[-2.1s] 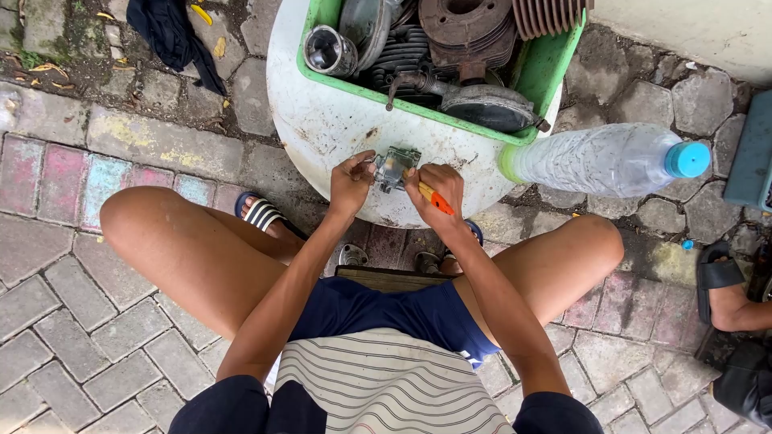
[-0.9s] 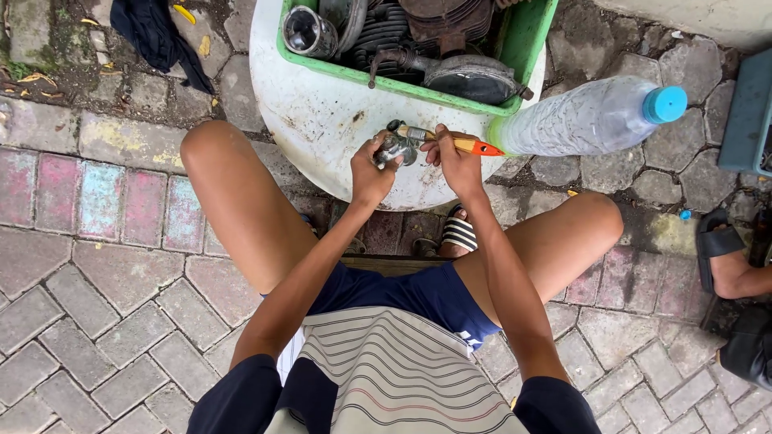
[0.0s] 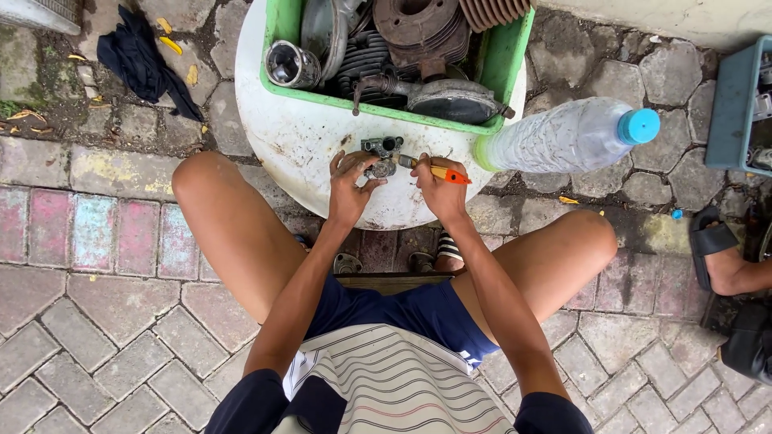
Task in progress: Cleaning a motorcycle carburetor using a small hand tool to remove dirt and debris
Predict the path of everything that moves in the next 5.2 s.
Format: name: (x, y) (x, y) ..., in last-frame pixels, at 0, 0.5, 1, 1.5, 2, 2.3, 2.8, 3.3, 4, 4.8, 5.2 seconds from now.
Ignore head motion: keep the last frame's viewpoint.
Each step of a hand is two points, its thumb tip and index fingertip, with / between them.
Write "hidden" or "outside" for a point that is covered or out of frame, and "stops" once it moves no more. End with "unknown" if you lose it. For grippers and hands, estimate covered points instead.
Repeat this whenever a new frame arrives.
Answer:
small orange-handled brush: (432, 170) (428, 174) (426, 176) (414, 190) (420, 177) (430, 161) (422, 165) (429, 166) (431, 172) (419, 177) (420, 168)
left hand: (386, 177)/(378, 156) (389, 177)/(380, 157) (390, 179)/(380, 158) (389, 176)/(380, 157) (389, 176)/(381, 158) (389, 177)/(379, 158) (389, 176)/(379, 157) (385, 177)/(375, 158) (381, 179)/(378, 162) (386, 174)/(371, 143) (388, 171)/(366, 139)
right hand: (422, 158)/(411, 179) (418, 169)/(411, 191) (417, 166)/(411, 190) (411, 165)/(411, 191) (409, 163)/(403, 186) (421, 156)/(411, 177) (415, 149)/(410, 175) (418, 153)/(419, 181) (425, 155)/(425, 182) (406, 159)/(413, 185) (411, 157)/(415, 184)

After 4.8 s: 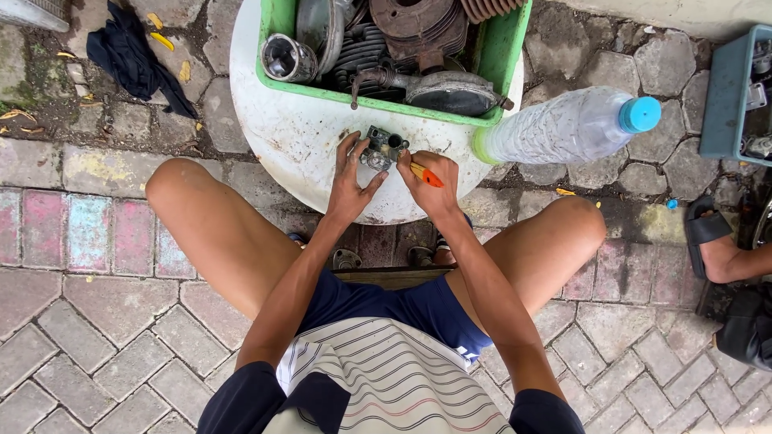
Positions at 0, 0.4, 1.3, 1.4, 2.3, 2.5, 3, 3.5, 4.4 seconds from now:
small orange-handled brush: (420, 171) (420, 163) (425, 163) (425, 166) (435, 168) (439, 163) (429, 164) (420, 164) (394, 200)
left hand: (385, 170)/(371, 139) (387, 167)/(365, 135) (370, 166)/(365, 146) (367, 164)/(364, 146) (365, 161)/(365, 144) (375, 164)/(367, 145) (379, 166)/(374, 146) stops
right hand: (407, 154)/(414, 180) (411, 151)/(416, 179) (421, 151)/(423, 178) (409, 155)/(407, 180) (420, 154)/(413, 183) (424, 156)/(414, 175) (412, 149)/(406, 179) (403, 156)/(401, 182) (380, 181)/(376, 175)

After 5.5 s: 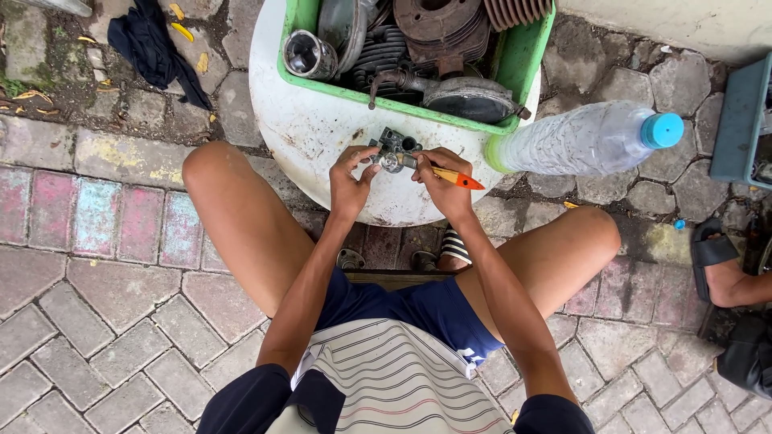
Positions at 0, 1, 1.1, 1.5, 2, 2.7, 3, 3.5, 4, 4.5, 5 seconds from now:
small metal carburetor: (396, 148) (397, 149) (396, 149) (399, 149) (400, 150) (396, 148) (397, 149) (395, 149) (394, 154) (398, 156) (406, 161)
small orange-handled brush: (442, 172) (441, 182) (442, 185) (448, 179) (440, 187) (433, 198) (430, 200) (432, 205) (450, 180) (440, 170) (447, 165)
left hand: (378, 161)/(379, 145) (397, 164)/(386, 143) (400, 164)/(383, 140) (397, 164)/(391, 139) (397, 164)/(395, 143) (395, 163)/(395, 148) (394, 165)/(395, 150) (392, 164)/(394, 150) (395, 165)/(377, 132) (394, 155)/(393, 125) (399, 162)/(404, 126)
right hand: (420, 158)/(413, 155) (419, 171)/(418, 163) (421, 170)/(416, 164) (435, 165)/(425, 160) (428, 170)/(420, 160) (420, 180)/(415, 168) (418, 183)/(412, 174) (417, 186)/(409, 178) (430, 165)/(419, 163) (424, 156)/(416, 144) (431, 161)/(422, 157)

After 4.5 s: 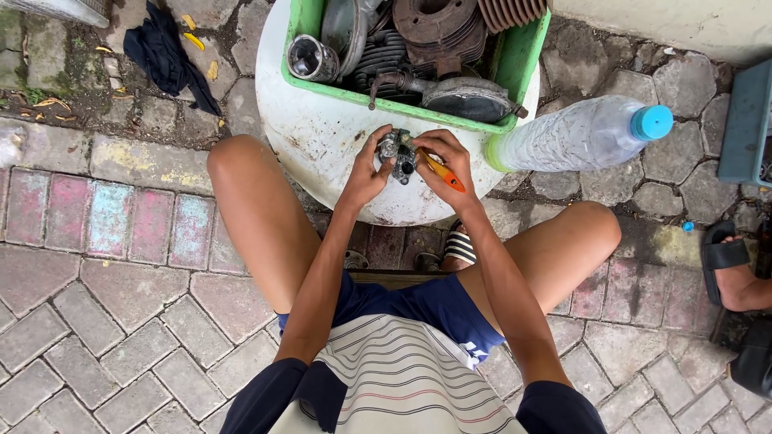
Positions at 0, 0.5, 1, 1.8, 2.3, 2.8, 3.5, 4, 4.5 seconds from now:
small orange-handled brush: (437, 166) (444, 162) (448, 154) (448, 143) (450, 141) (448, 145) (451, 158) stops
right hand: (421, 153)/(413, 140) (428, 158)/(419, 154) (429, 153)/(423, 151) (432, 136)/(433, 137) (432, 132)/(433, 136) (431, 136)/(432, 142) (434, 137)/(440, 152) (436, 138)/(436, 154) (433, 139)/(423, 153)

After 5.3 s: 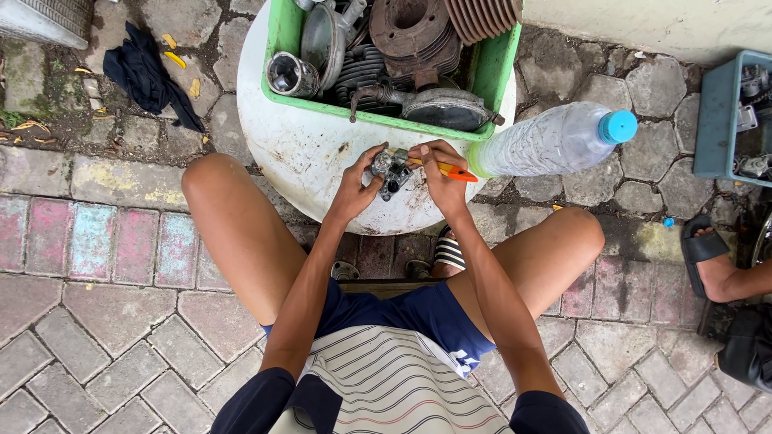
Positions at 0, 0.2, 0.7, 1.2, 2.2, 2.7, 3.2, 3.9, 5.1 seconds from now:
left hand: (379, 173)/(385, 145) (378, 174)/(383, 144) (379, 173)/(385, 145) (380, 175)/(384, 145) (378, 172)/(383, 145) (382, 173)/(385, 143) (381, 176)/(380, 145) (377, 180)/(376, 151) (390, 187)/(381, 151)
right hand: (421, 145)/(408, 151) (416, 147)/(406, 151) (407, 161)/(409, 151) (430, 155)/(419, 176) (425, 161)/(418, 186) (423, 163)/(411, 186) (435, 153)/(424, 176) (439, 152)/(421, 174) (442, 160)/(427, 178)

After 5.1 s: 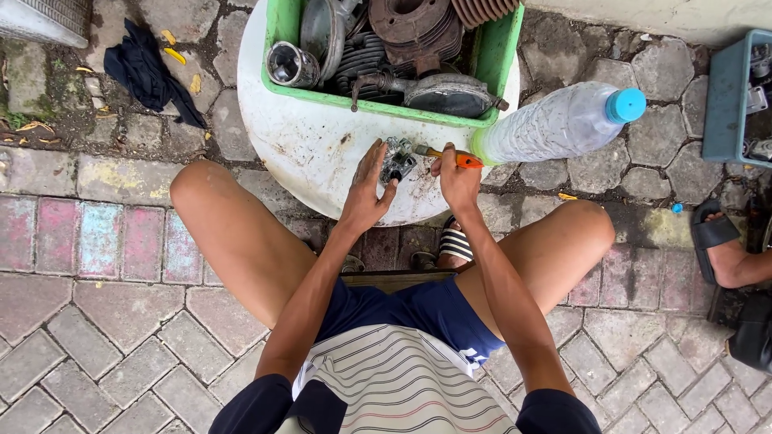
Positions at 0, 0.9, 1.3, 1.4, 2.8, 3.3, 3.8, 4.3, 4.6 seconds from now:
small metal carburetor: (397, 160) (395, 161) (398, 161) (397, 162) (398, 164) (397, 164) (409, 170) stops
small orange-handled brush: (445, 156) (425, 147) (429, 149) (422, 154) (437, 148) (423, 157) (438, 152) (445, 156) (451, 152)
left hand: (394, 178)/(385, 142) (399, 180)/(387, 146) (402, 179)/(390, 145) (404, 179)/(391, 145) (403, 177)/(390, 142) (406, 178)/(393, 145) (419, 189)/(416, 165) (419, 189)/(418, 169) (418, 190)/(419, 170)
right hand: (446, 150)/(431, 169) (420, 148)/(427, 165) (425, 145)/(433, 169) (421, 147)/(428, 170) (430, 142)/(429, 164) (417, 149)/(428, 173) (432, 152)/(441, 176) (436, 158)/(443, 176) (444, 154)/(452, 173)

